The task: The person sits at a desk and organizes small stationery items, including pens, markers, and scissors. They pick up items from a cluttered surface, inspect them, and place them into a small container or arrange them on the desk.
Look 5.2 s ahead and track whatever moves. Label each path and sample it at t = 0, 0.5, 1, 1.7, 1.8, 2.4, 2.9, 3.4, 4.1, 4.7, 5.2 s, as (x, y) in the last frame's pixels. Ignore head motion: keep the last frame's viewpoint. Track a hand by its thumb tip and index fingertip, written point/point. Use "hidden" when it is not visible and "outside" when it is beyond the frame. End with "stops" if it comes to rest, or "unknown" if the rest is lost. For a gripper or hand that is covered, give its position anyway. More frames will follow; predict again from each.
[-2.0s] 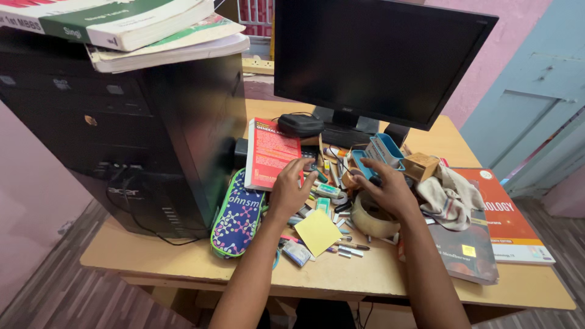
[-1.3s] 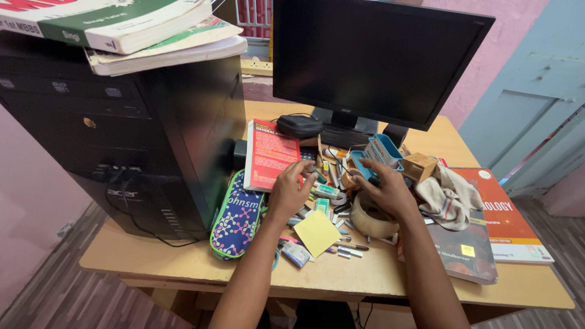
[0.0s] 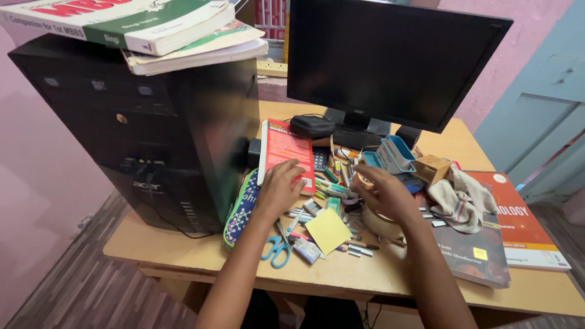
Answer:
yellow sticky note pad: (328, 231) (328, 236) (371, 162) (387, 155) stops
small white cardboard staple box tray: (313, 207) (313, 207) (313, 207) (311, 205) (311, 206) (326, 198) (332, 193) (332, 195) (332, 191) stops
left hand: (304, 182)/(303, 170) (302, 185)/(300, 174) (302, 188)/(301, 175) (313, 220)/(317, 203) (317, 219)/(317, 202) (336, 207)/(331, 187) (327, 196)/(324, 183) (318, 199)/(326, 188) (319, 194)/(324, 187) (323, 194)/(322, 182) (315, 192)/(316, 178)
right hand: (355, 188)/(354, 169) (333, 226)/(319, 205) (385, 165)/(385, 158) (378, 169)/(381, 155) (377, 168)/(382, 155) (338, 196)/(342, 184) (345, 191)/(341, 188) (344, 203)/(341, 191) (343, 195)/(343, 186) (344, 200)/(341, 185) (348, 192)/(344, 184)

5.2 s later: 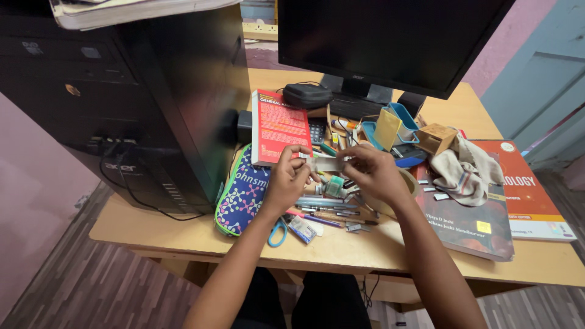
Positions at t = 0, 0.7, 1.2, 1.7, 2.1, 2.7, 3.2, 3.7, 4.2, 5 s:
left hand: (309, 166)/(310, 152) (311, 166)/(316, 156) (322, 175)/(315, 158) (318, 169)/(310, 161) (309, 167)/(312, 158) (311, 161)/(305, 157) (314, 165)/(311, 154) stops
right hand: (345, 167)/(340, 157) (349, 159)/(342, 148) (345, 164)/(341, 150) (337, 166)/(337, 152) (344, 163)/(340, 145) (332, 180)/(329, 167) (333, 176)/(331, 166) (332, 173)/(329, 162) (334, 169)/(331, 157) (332, 169)/(336, 161)

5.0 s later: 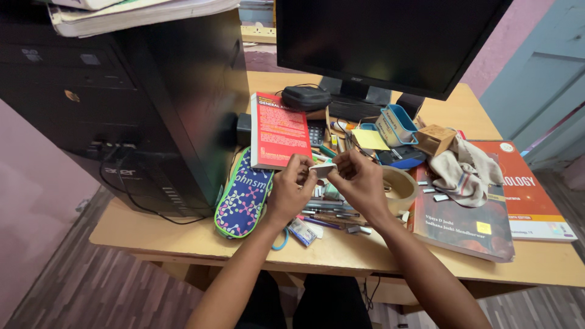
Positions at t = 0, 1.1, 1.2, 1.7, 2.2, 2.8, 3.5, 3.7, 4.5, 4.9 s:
small white cardboard staple box tray: (322, 170) (321, 169) (320, 173) (320, 162) (320, 164) (329, 168) (323, 165) (321, 167) (300, 174) (287, 179)
left hand: (315, 171)/(310, 164) (315, 172)/(311, 165) (315, 175)/(315, 165) (311, 163)/(312, 155) (311, 165)/(317, 153) (307, 181)/(326, 169) (310, 173)/(309, 170) (317, 176)/(307, 163) (302, 180)/(294, 168) (292, 189)/(280, 171)
right hand: (331, 172)/(336, 163) (330, 171)/(333, 158) (328, 176)/(332, 163) (331, 169)/(331, 148) (334, 161)/(333, 152) (339, 162)/(338, 156) (339, 161)/(337, 149) (338, 163)/(334, 148) (349, 155)/(350, 143) (329, 176)/(327, 166)

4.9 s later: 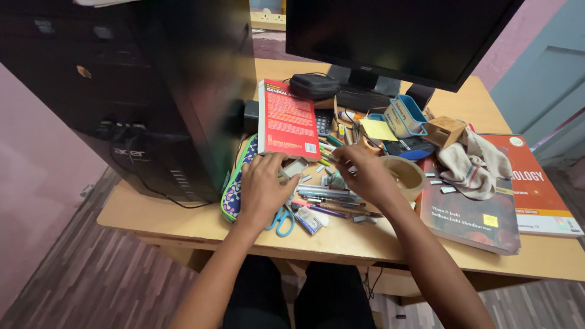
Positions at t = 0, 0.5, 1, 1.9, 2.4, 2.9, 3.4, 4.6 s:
left hand: (299, 178)/(287, 159) (315, 183)/(313, 165) (318, 184)/(321, 168) (309, 159)/(313, 154) (313, 163)/(315, 156) (314, 162)/(317, 156) (312, 161)/(315, 152) (299, 180)/(283, 172)
right hand: (337, 165)/(335, 155) (334, 183)/(323, 172) (338, 181)/(331, 169) (327, 185)/(330, 177) (338, 158)/(334, 151) (331, 168)/(329, 160) (329, 169)/(325, 161) (324, 169)/(324, 162)

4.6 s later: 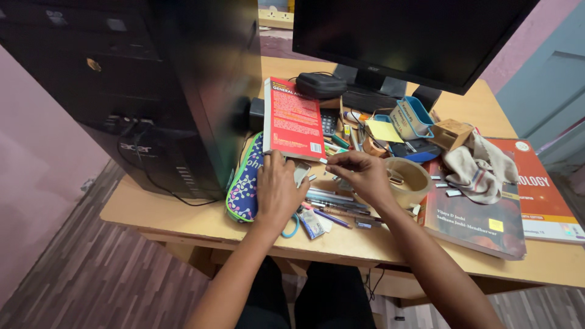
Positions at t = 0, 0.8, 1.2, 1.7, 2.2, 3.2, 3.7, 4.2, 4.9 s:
small white cardboard staple box tray: (301, 172) (309, 173) (312, 173) (318, 174) (320, 172) (315, 176) (314, 171) hidden hidden
left hand: (306, 179)/(291, 170) (312, 181)/(300, 169) (314, 182)/(299, 159) (300, 183)/(296, 167) (310, 181)/(306, 171) (318, 186)/(310, 166) (313, 181)/(302, 161) (335, 186)/(332, 178) (321, 149)/(321, 138)
right hand: (331, 169)/(332, 162) (327, 171)/(327, 164) (327, 173)/(326, 166) (328, 175)/(326, 168) (322, 181)/(322, 174) (329, 179)/(318, 168) (338, 174)/(335, 166) (342, 176)/(343, 168) (340, 172)/(336, 164)

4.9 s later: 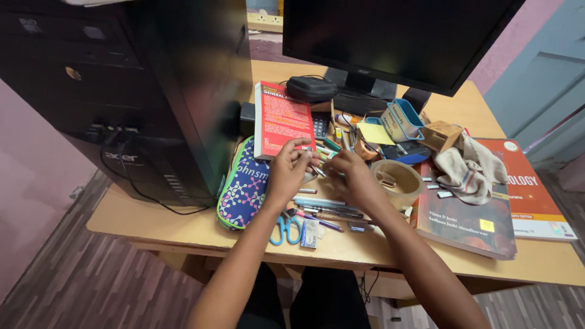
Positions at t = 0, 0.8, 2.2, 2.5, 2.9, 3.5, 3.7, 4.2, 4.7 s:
silver staple strip: (309, 154) (321, 155) (323, 157) (325, 159) (322, 158) (326, 158) (332, 162) (445, 202) (477, 223)
left hand: (309, 153)/(310, 141) (315, 157)/(315, 143) (320, 163)/(321, 147) (322, 163)/(322, 155) (317, 159)/(320, 151) (320, 160)/(322, 156) (327, 163)/(329, 159) (442, 205)/(442, 200) (471, 221)/(469, 217)
right hand: (329, 175)/(324, 168) (335, 162)/(335, 144) (332, 161)/(328, 154) (331, 162)/(327, 151) (330, 162)/(328, 152) (329, 167)/(331, 156) (339, 169)/(339, 162) (453, 213)/(452, 202) (491, 228)/(487, 221)

